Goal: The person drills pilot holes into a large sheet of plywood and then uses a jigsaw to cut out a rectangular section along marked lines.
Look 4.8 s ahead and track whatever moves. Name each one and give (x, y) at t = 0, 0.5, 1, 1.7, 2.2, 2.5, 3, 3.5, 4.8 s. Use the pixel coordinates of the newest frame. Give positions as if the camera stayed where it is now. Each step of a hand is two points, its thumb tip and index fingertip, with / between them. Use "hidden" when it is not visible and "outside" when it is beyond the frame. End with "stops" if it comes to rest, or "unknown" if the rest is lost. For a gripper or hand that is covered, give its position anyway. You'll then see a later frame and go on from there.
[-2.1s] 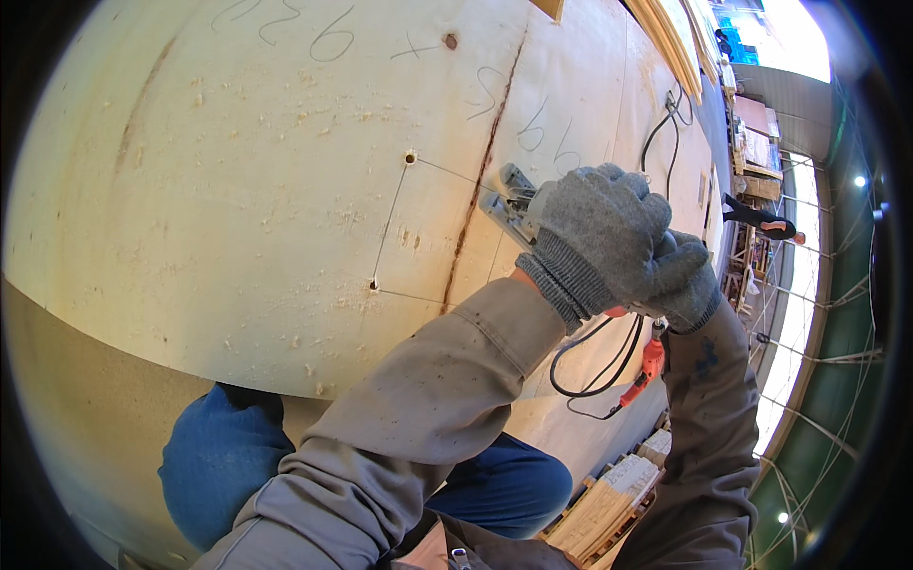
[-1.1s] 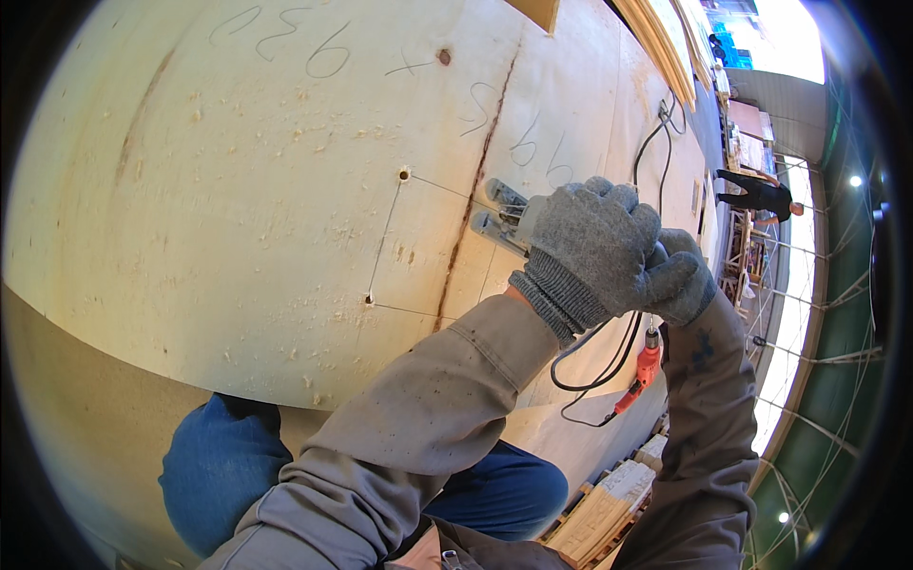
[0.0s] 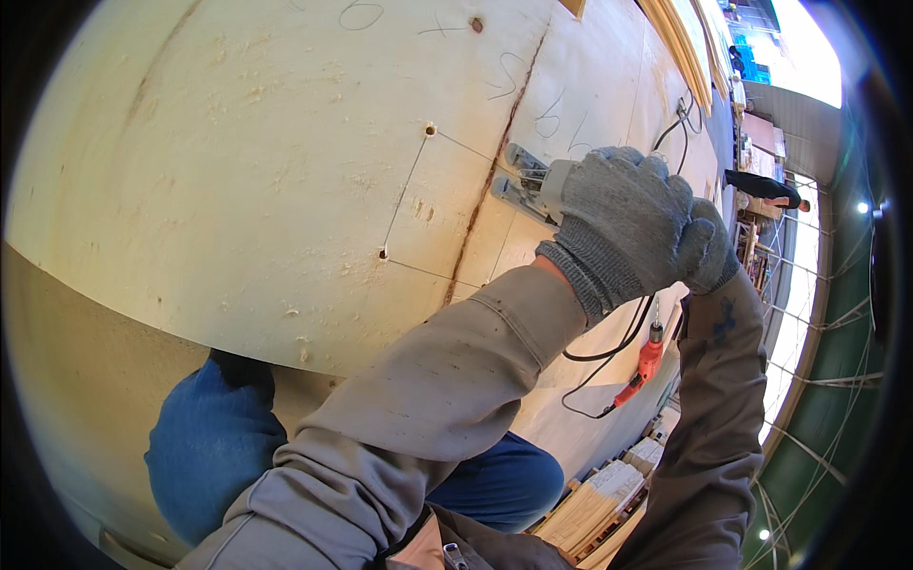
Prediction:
gray corded jigsaw: (551, 191) (544, 186) (542, 182) (539, 182) (542, 182) (543, 182) (536, 178) (535, 178) (517, 169)
left hand: (708, 234)/(659, 205) (705, 235)/(655, 202) (710, 231)/(652, 199) (709, 231)/(650, 199) (706, 238)/(653, 205) (715, 238)/(661, 205) (712, 229)/(652, 201) (715, 223)/(651, 202) (700, 201)/(635, 183)
right hand: (642, 241)/(639, 220) (642, 246)/(637, 222) (638, 234)/(637, 212) (635, 238)/(632, 209) (634, 253)/(632, 222) (639, 250)/(638, 218) (638, 244)/(634, 219) (637, 232)/(632, 209) (619, 239)/(619, 202)

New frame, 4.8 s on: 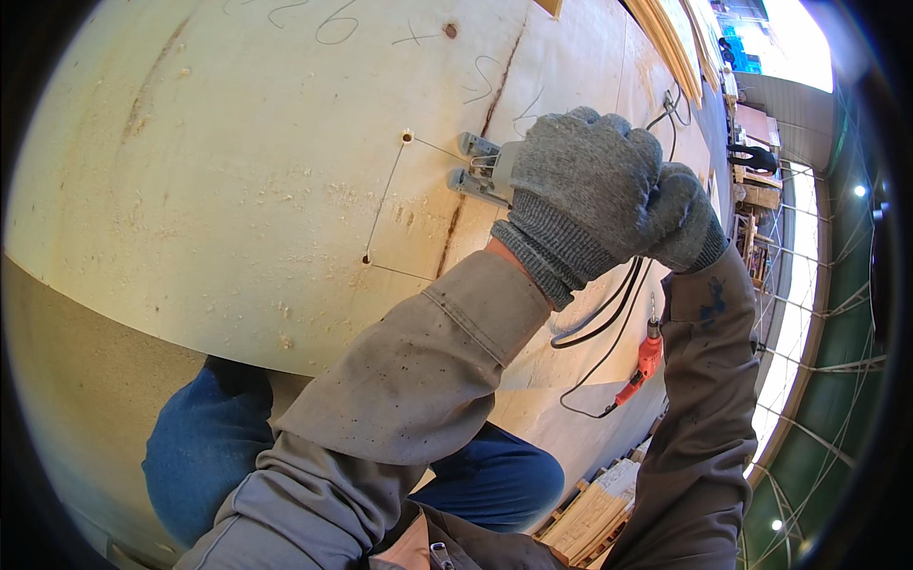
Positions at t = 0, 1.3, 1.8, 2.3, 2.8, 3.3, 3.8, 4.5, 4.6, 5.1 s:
gray corded jigsaw: (505, 171) (505, 166) (502, 165) (499, 161) (492, 159) (487, 156) (484, 155) (478, 151) stops
left hand: (690, 195)/(623, 180) (687, 196)/(627, 173) (690, 193)/(623, 173) (677, 185)/(624, 168) (675, 182)/(619, 162) (678, 176)/(614, 160) (677, 172)/(612, 156) (676, 162)/(604, 151) stops
right hand: (612, 238)/(610, 201) (613, 238)/(607, 200) (610, 238)/(606, 201) (608, 231)/(605, 198) (604, 231)/(601, 196) (603, 227)/(600, 193) (599, 223)/(597, 191) (596, 220)/(593, 187) stops

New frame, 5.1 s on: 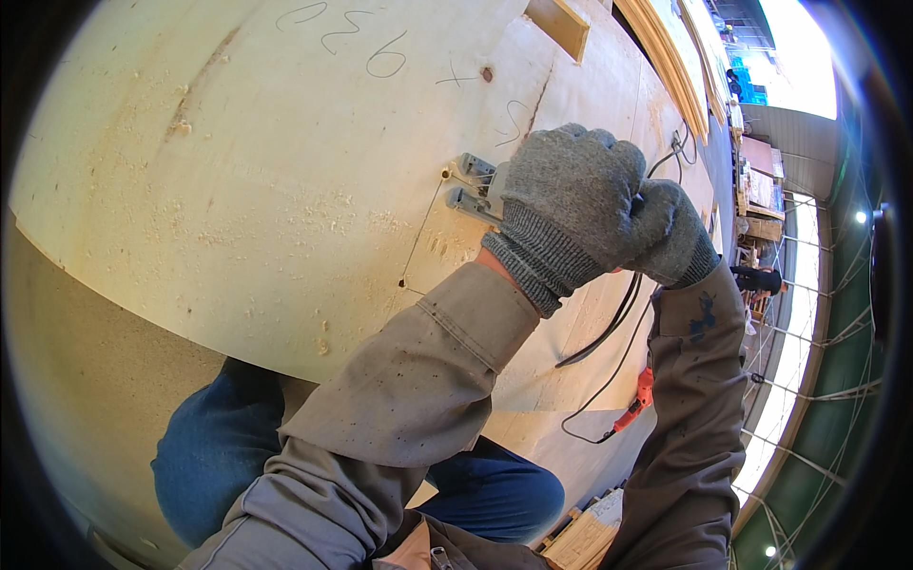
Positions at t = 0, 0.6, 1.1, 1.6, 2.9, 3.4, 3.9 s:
gray corded jigsaw: (498, 190) (494, 187) (490, 187) (487, 185) (480, 181) stops
left hand: (671, 205)/(610, 193) (667, 202)/(609, 191) (664, 197)/(606, 187) (661, 194)/(604, 184) (656, 185)/(599, 175) stops
right hand: (600, 255)/(597, 223) (597, 252)/(595, 222) (596, 249)/(594, 219) (593, 248)/(590, 217) (588, 242)/(585, 210) stops

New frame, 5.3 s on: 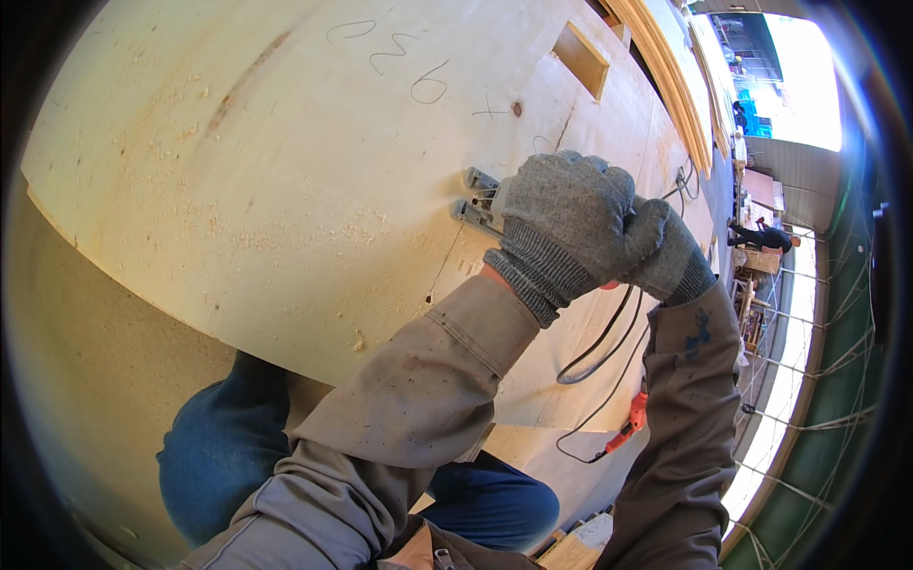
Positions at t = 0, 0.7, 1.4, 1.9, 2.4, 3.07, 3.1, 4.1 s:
gray corded jigsaw: (499, 202) (499, 203) (495, 204) (505, 210) (515, 206) (631, 348) (628, 367) (546, 382)
left hand: (660, 220)/(605, 212) (647, 214)/(602, 214) (652, 212)/(604, 218) (672, 219)/(614, 223) (691, 219)/(633, 223) (773, 471)/(747, 441) (762, 484)/(737, 454) (649, 462)/(631, 443)
right hand: (591, 263)/(591, 233) (588, 273)/(598, 231) (594, 265)/(608, 226) (591, 267)/(610, 231) (608, 265)/(629, 228) (725, 436)/(717, 396) (718, 450)/(711, 410) (594, 451)/(623, 418)

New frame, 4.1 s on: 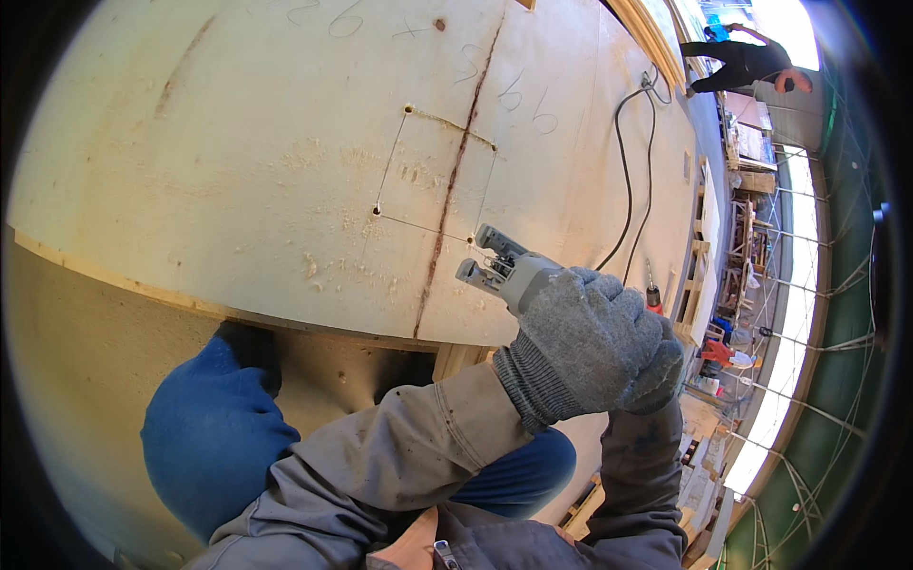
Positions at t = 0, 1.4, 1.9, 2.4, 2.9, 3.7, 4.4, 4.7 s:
gray corded jigsaw: (524, 281) (507, 256) (505, 253) (504, 253) stops
left hand: (661, 354)/(633, 332) (653, 278)/(611, 271) (647, 284)/(606, 273) stops
right hand: (599, 359)/(625, 318) (605, 287)/(612, 266) (589, 306)/(603, 273) (597, 299)/(607, 270) (598, 302)/(591, 274) (591, 306)/(579, 287) stops

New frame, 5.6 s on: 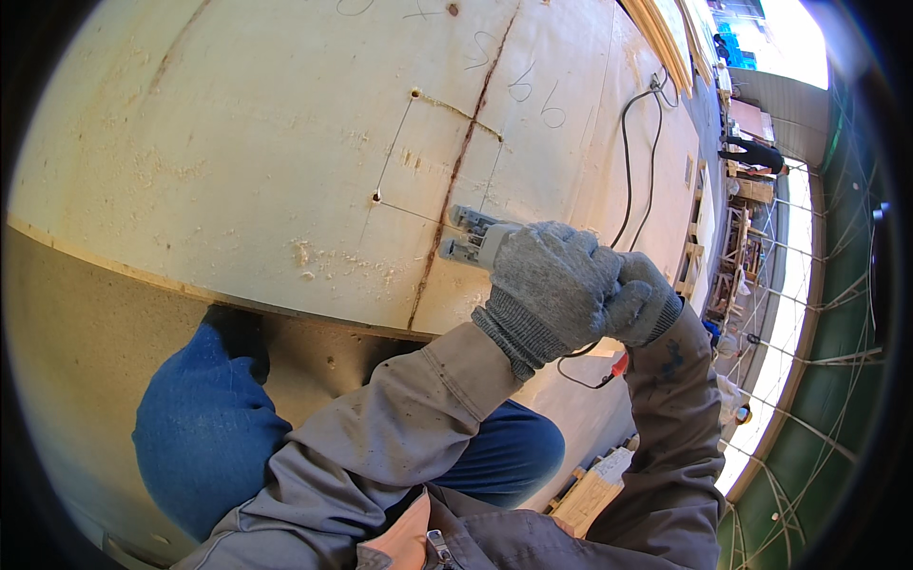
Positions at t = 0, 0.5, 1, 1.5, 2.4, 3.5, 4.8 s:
gray corded jigsaw: (492, 245) (489, 244) (482, 241) (478, 241) (473, 238) (460, 234) (447, 230)
left hand: (643, 296)/(599, 277) (640, 296)/(595, 277) (636, 292)/(592, 272) (635, 291)/(590, 269) (628, 286)/(587, 265) (623, 282)/(575, 264) (615, 273)/(564, 257)
right hand: (586, 306)/(580, 290) (582, 309)/(574, 289) (581, 301)/(572, 285) (579, 302)/(571, 282) (576, 301)/(566, 280) (570, 300)/(558, 276) (564, 293)/(552, 273)

